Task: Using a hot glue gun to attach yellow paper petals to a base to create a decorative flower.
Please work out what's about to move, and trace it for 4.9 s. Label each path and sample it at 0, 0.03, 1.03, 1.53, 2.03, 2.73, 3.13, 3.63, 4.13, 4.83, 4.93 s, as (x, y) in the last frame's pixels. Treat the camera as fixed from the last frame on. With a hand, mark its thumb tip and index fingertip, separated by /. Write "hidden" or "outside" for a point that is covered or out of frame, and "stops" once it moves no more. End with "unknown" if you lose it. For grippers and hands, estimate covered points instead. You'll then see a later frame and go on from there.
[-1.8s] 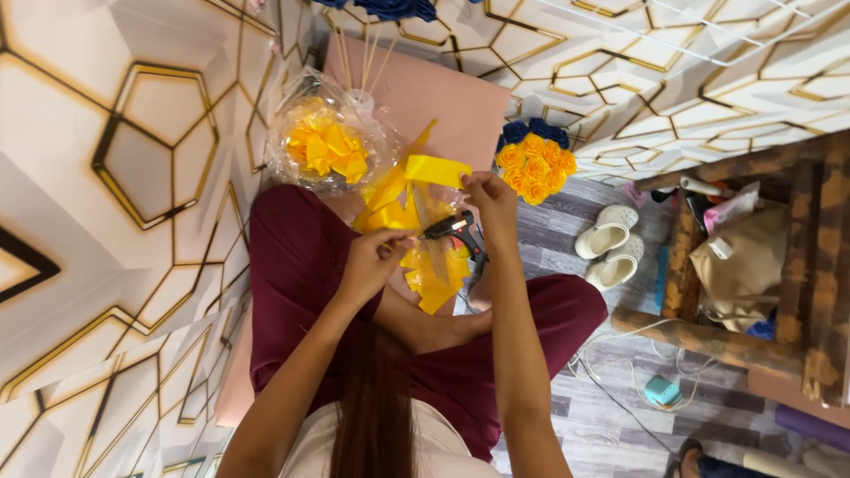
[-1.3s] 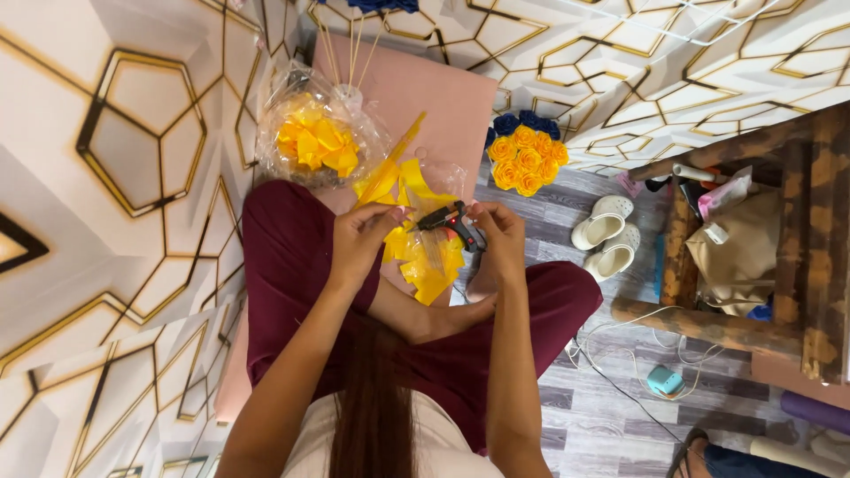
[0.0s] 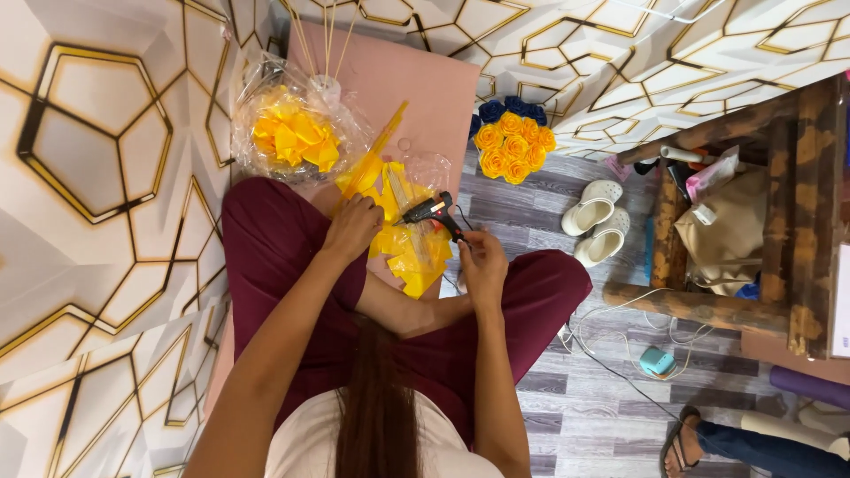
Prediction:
black hot glue gun: (432, 210) (432, 210) (431, 208) (437, 207) (505, 187) (518, 193) (520, 196) (518, 198) (536, 164) (473, 190) (474, 189)
yellow ribbon petal piece: (385, 194) (385, 195) (353, 211) (338, 209) (363, 213) (375, 228) (377, 230) (371, 235) (380, 245) (403, 263) (405, 263)
left hand: (381, 222)/(380, 221) (380, 223)/(380, 223) (358, 216)/(362, 225) (344, 210)/(343, 210) (361, 216)/(356, 221) (372, 236)/(370, 244) (376, 240)/(374, 245) (377, 243)/(375, 246) (382, 246)/(385, 250) (402, 261)/(400, 285) (403, 260)/(398, 289)
right hand: (456, 243)/(462, 235) (454, 243)/(460, 235) (435, 219)/(452, 212) (434, 223)/(453, 211) (491, 208)/(518, 193) (511, 212)/(552, 205) (511, 211)/(557, 202) (508, 215)/(557, 208) (525, 185)/(570, 173) (473, 199)/(515, 178) (478, 201)/(520, 180)

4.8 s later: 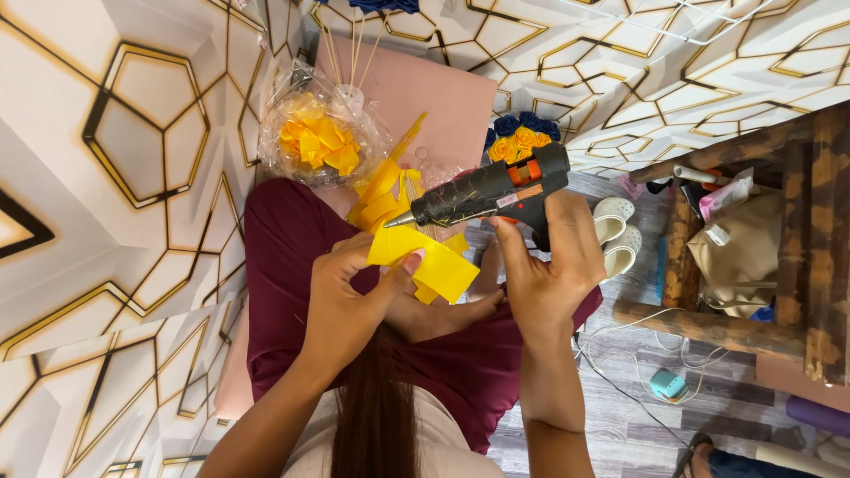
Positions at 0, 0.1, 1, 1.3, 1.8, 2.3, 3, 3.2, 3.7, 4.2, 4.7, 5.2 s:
black hot glue gun: (494, 190) (495, 189) (480, 173) (458, 181) (443, 207) stops
yellow ribbon petal piece: (422, 259) (424, 259) (427, 263) (417, 258) (408, 238) (424, 243) (404, 261) (400, 261) (398, 265) (386, 265) (394, 268) (398, 263)
left hand: (421, 257)/(418, 281) (422, 256)/(416, 284) (425, 259)/(420, 285) (416, 254)/(416, 273) (404, 239)/(411, 263) (425, 248)/(426, 286) (441, 267)/(442, 258) (435, 269)/(437, 265) (438, 271)/(440, 269) (445, 271)/(429, 258) (442, 275)/(435, 271) (427, 270)/(427, 265)
right hand: (492, 201)/(532, 183) (496, 203)/(537, 185) (490, 188)/(524, 171) (453, 197)/(478, 188) (447, 213)/(465, 207) (466, 263)/(476, 251) (467, 258)/(461, 258) (471, 260)/(458, 263) (480, 260)/(447, 265) (474, 288)/(475, 269) (458, 276)/(460, 276) (461, 272)/(465, 279)

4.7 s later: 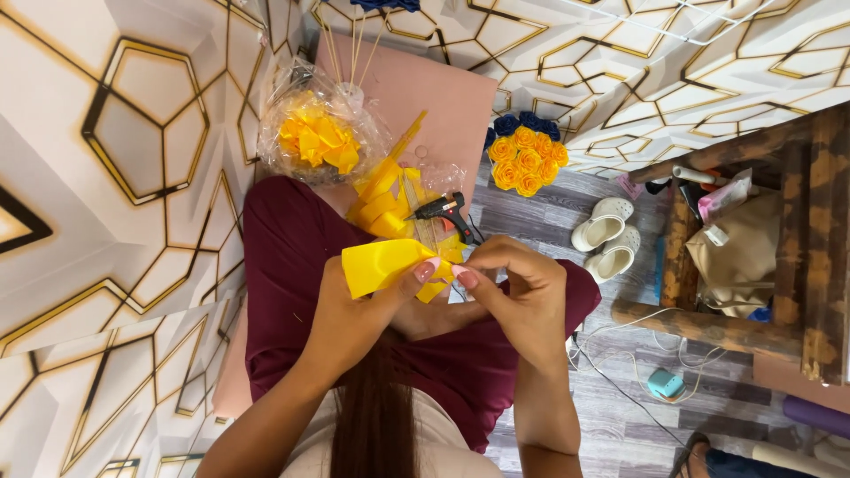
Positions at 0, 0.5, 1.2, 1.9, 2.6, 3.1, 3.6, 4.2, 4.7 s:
yellow ribbon petal piece: (392, 263) (397, 258) (400, 258) (406, 268) (510, 206) (450, 213) (427, 246) (420, 252) (418, 261)
left hand: (440, 270)/(433, 266) (426, 265)/(425, 260) (427, 265)/(433, 259) (443, 288)/(441, 266) (327, 222)/(335, 276) (421, 229)/(434, 212) (421, 243)/(416, 244) (412, 239)/(421, 244) (396, 234)/(420, 247)
right hand: (456, 271)/(458, 272) (459, 267)/(463, 275) (462, 268)/(467, 275) (469, 268)/(472, 277) (569, 247)/(557, 255) (502, 259)/(487, 266) (466, 240)/(454, 222) (440, 238)/(440, 225) (446, 248)/(426, 250)

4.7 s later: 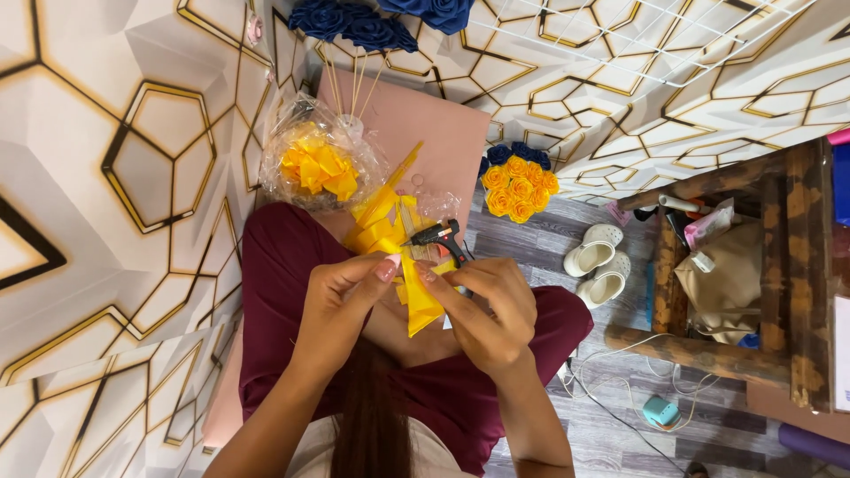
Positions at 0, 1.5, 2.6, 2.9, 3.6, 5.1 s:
black hot glue gun: (438, 234) (438, 234) (438, 234) (438, 234) (439, 232) (473, 240)
yellow ribbon petal piece: (416, 289) (402, 309) (407, 282) (416, 274) (397, 247) (388, 234)
left hand: (395, 263)/(418, 275) (402, 276)/(410, 278) (390, 252)/(395, 254) (388, 246)/(406, 273) (393, 256)/(399, 252) (389, 252)/(396, 241)
right hand: (443, 278)/(424, 279) (419, 309)/(411, 309) (448, 286)/(441, 270) (433, 281)/(439, 245) (446, 245)/(461, 235) (468, 260)/(493, 247)

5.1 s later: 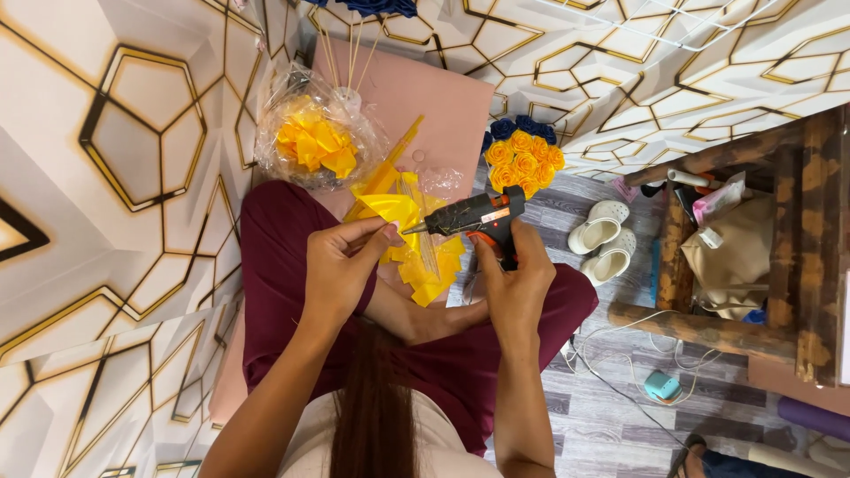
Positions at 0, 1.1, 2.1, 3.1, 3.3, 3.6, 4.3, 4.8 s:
black hot glue gun: (478, 216) (487, 222) (495, 216) (478, 222) (479, 224) (476, 225) (468, 221) (440, 243)
left hand: (392, 230)/(399, 218) (391, 234)/(403, 223) (389, 243)/(401, 227) (388, 244)/(396, 237) (390, 243)/(395, 238) (389, 240)/(396, 235) (378, 223)/(385, 216) (387, 228)/(389, 217)
right hand: (474, 238)/(500, 224) (485, 243)/(513, 235) (489, 233)/(519, 223) (482, 238)/(514, 223) (481, 237)/(513, 226) (480, 235)/(511, 225) (464, 229)/(484, 229) (456, 234)/(466, 219)

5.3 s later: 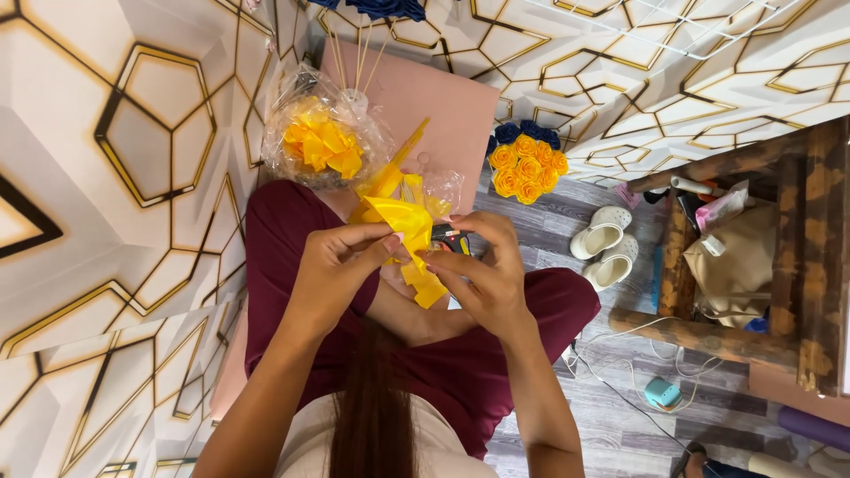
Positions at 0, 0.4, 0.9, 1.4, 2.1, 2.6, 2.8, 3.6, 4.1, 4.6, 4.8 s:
yellow ribbon petal piece: (405, 220) (413, 221) (415, 224) (414, 226) (415, 235) (435, 227) (436, 228) (429, 221) (428, 230) (447, 230) (462, 223)
left hand: (400, 240)/(408, 227) (413, 261)/(417, 236) (418, 267)/(421, 243) (415, 266)/(422, 240) (412, 271)/(423, 235) (409, 264)/(430, 242) (434, 270)/(428, 241) (412, 252)/(421, 254) (424, 265)/(421, 259) (413, 263)/(422, 248) (355, 255)/(376, 262)
right hand: (431, 259)/(428, 257) (436, 257)/(434, 254) (435, 254)/(452, 230) (427, 261)/(460, 209) (426, 261)/(468, 208) (437, 254)/(486, 205) (437, 257)/(485, 207) (446, 255)/(481, 212) (445, 266)/(480, 225) (457, 251)/(484, 213) (474, 243)/(499, 213)

